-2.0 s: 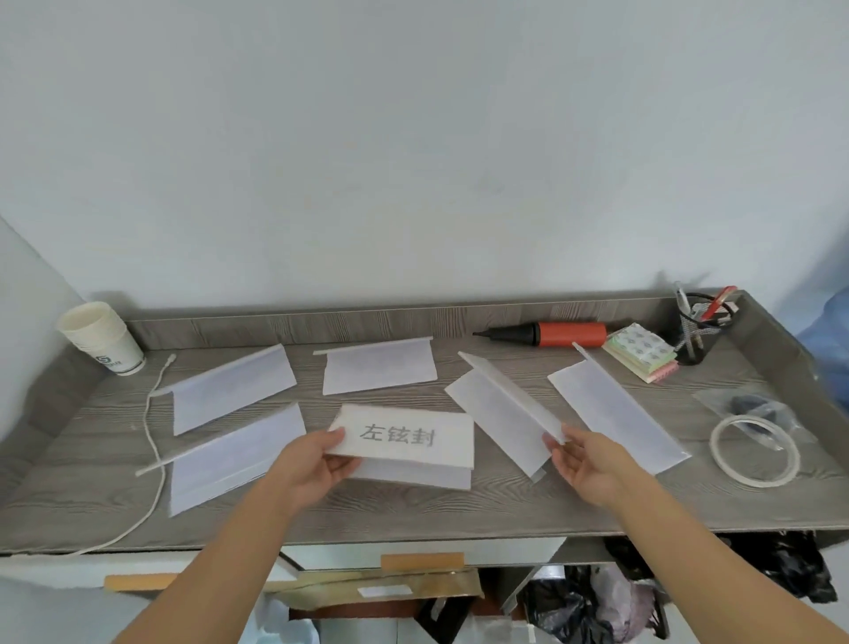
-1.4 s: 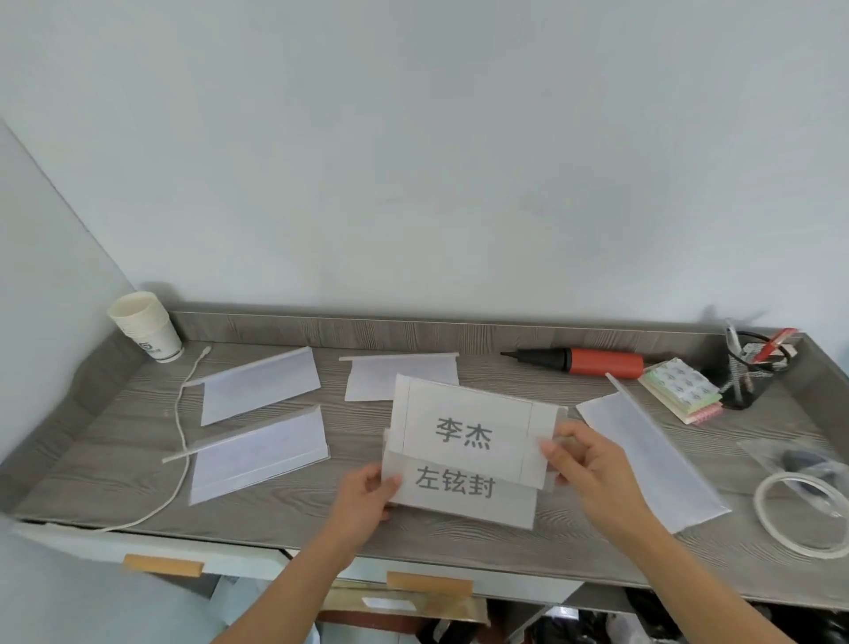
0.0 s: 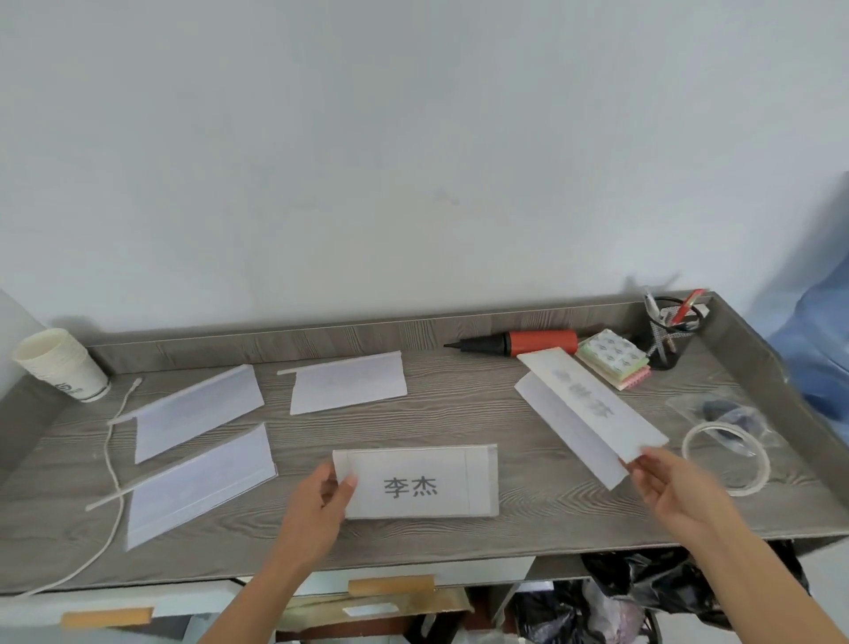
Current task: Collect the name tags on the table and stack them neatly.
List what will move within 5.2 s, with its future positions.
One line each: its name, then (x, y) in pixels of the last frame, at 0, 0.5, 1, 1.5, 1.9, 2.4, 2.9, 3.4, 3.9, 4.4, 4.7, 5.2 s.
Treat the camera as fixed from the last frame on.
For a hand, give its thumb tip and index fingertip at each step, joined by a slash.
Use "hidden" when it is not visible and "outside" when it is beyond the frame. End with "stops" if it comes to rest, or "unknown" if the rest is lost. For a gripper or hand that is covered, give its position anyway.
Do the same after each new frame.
white name tag 余世芬: (588, 412) (426, 419) (416, 480) (430, 472) (430, 472) (430, 472) (430, 472) hidden hidden hidden hidden hidden
white name tag 左亮平: (196, 485) (196, 485) (196, 485) (196, 485) (196, 485) (183, 447) (319, 419) (407, 465) (391, 469) stops
white name tag 李国杰: (346, 382) (346, 382) (346, 382) (346, 382) (346, 382) (346, 382) (346, 382) (346, 382) (346, 382) (342, 353) (391, 356) (416, 443)
left hand: (354, 477)/(359, 463) (312, 443)/(325, 432) (344, 473)/(346, 452) (314, 481)/(311, 455) (63, 507)/(59, 501) (102, 496)/(114, 479) (246, 440)/(248, 416) (339, 445)/(340, 457) (271, 370)/(281, 392) (283, 376)/(293, 367) (292, 378)/(295, 358) (343, 451)/(334, 467)
right hand: (635, 450)/(631, 448) (516, 427)/(506, 418) (495, 480)/(488, 479) (478, 453)/(482, 406) (259, 427)/(260, 419) (248, 417)/(248, 400) (403, 406)/(398, 364) (491, 442)/(507, 430) (429, 435)/(445, 427) (420, 428)/(437, 419) (480, 348)/(462, 348) (501, 424)/(501, 406)

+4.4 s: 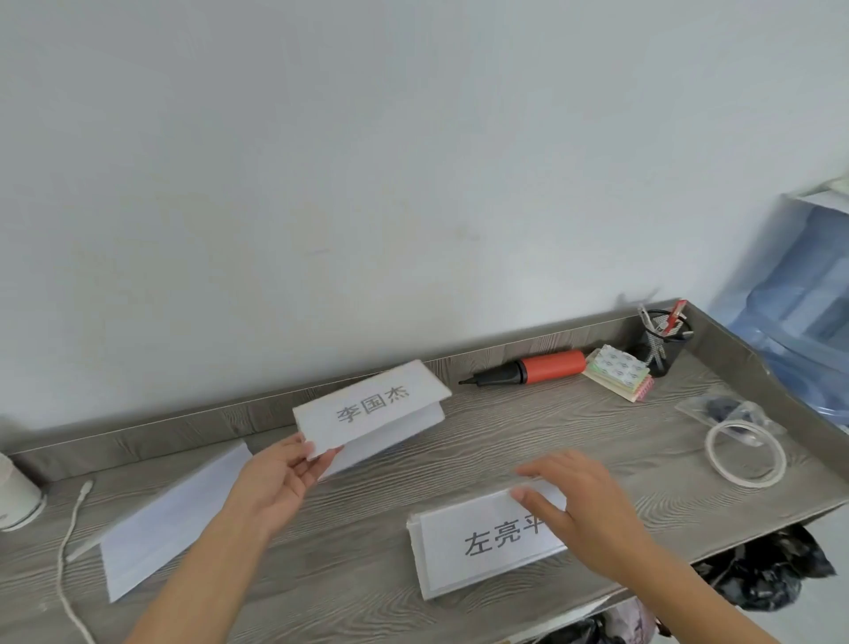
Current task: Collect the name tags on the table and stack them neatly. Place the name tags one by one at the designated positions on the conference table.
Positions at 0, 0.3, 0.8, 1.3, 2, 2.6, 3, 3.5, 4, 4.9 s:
white name tag 李国杰: (373, 410) (465, 412) (509, 505) (501, 532) stops
white name tag 张春源: (170, 520) (170, 520) (170, 520) (170, 520) (189, 503) (391, 420) (499, 486) (508, 518) (501, 512) outside
left hand: (316, 450)/(323, 436) (368, 459)/(369, 434) (429, 532)/(428, 555) (413, 556)/(408, 568) (108, 524)/(119, 520) (296, 469)/(295, 435) (413, 515)/(423, 532) (438, 526)/(410, 504) (438, 490)/(429, 468) outside
right hand: (516, 489)/(510, 471) (570, 393)/(545, 394) (587, 466)/(588, 449) (521, 471)/(515, 449) (390, 501)/(395, 484) (502, 385)/(475, 398) (583, 449)/(582, 437) (589, 471)/(591, 420) (562, 454)/(558, 425) outside

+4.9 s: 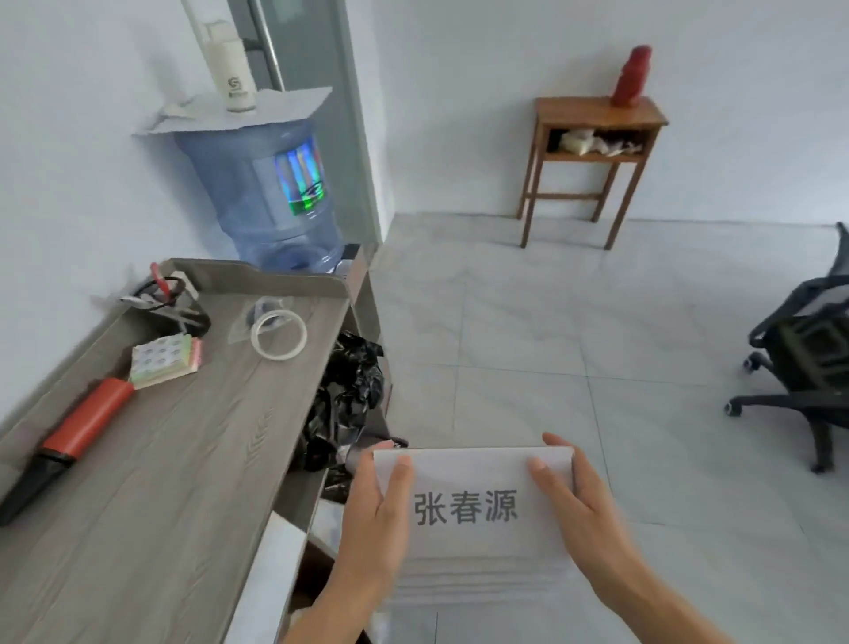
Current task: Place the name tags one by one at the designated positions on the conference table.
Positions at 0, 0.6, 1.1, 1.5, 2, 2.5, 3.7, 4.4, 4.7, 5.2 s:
white name tag 张春源: (472, 506) (795, 460) outside outside outside outside outside outside outside outside
left hand: (407, 455)/(407, 444) (762, 386)/(755, 383) outside outside outside outside outside outside outside outside
right hand: (539, 457)/(542, 433) outside outside outside outside outside outside outside outside outside

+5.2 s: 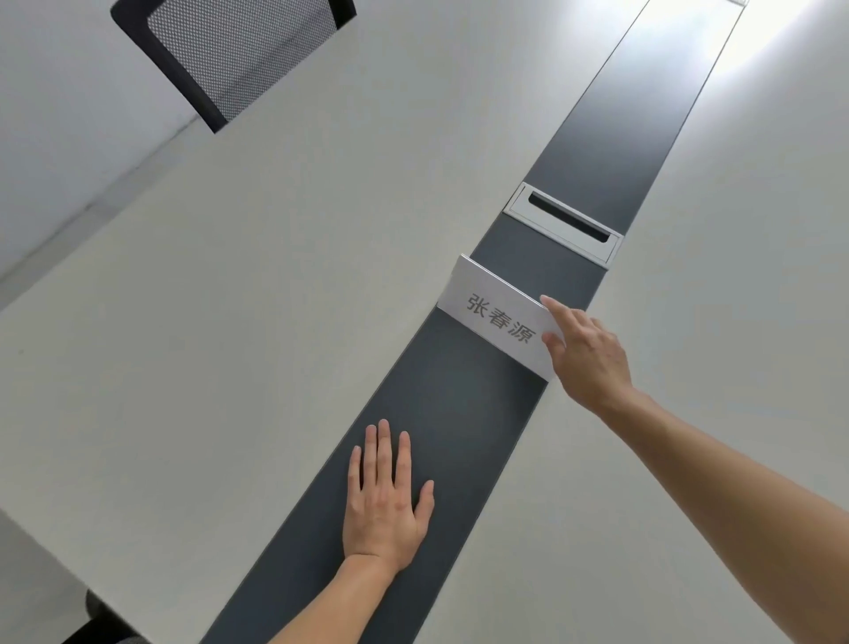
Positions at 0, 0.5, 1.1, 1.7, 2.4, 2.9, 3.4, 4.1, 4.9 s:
white name tag 李国杰: outside outside outside outside (507, 624) (511, 567) outside outside outside
left hand: (423, 476)/(395, 439) (422, 478)/(391, 437) outside outside outside outside outside unknown
right hand: (549, 333)/(548, 298) (590, 392)/(593, 356) outside outside outside outside outside unknown

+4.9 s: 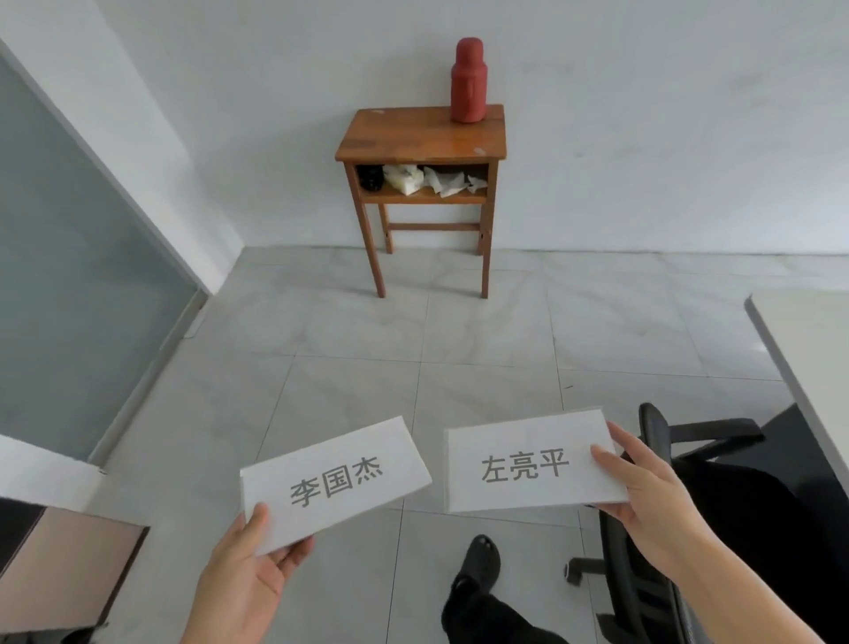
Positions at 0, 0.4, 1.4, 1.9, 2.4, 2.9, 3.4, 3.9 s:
white name tag 左亮平: (533, 462) (506, 300) (661, 156) (775, 122) outside outside outside outside
white name tag 李国杰: (336, 483) (372, 285) (584, 103) (696, 86) outside outside outside outside
left hand: (269, 506)/(288, 490) (326, 291)/(339, 280) (561, 90)/(570, 88) (674, 73)/(682, 74) outside outside outside outside
right hand: (596, 450)/(599, 418) (550, 273)/(556, 262) (694, 154)/(703, 162) (804, 126)/(812, 129) outside outside outside outside

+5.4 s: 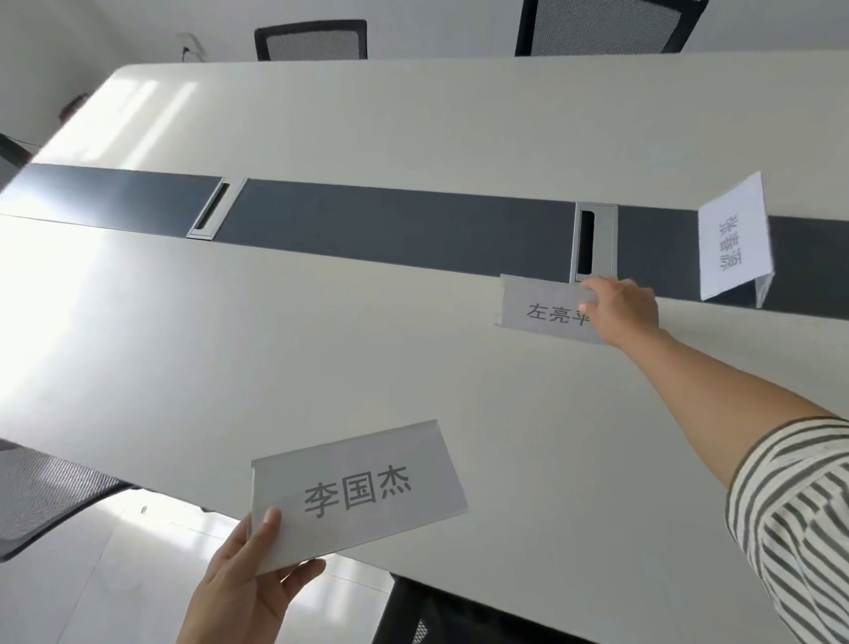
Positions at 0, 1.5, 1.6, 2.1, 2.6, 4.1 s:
white name tag 李国杰: (357, 493) outside outside outside outside (134, 243)
left hand: (282, 510)/(306, 494) outside outside outside outside (31, 332)/(44, 321)
right hand: (585, 304)/(587, 285) outside outside outside outside (132, 238)/(147, 218)

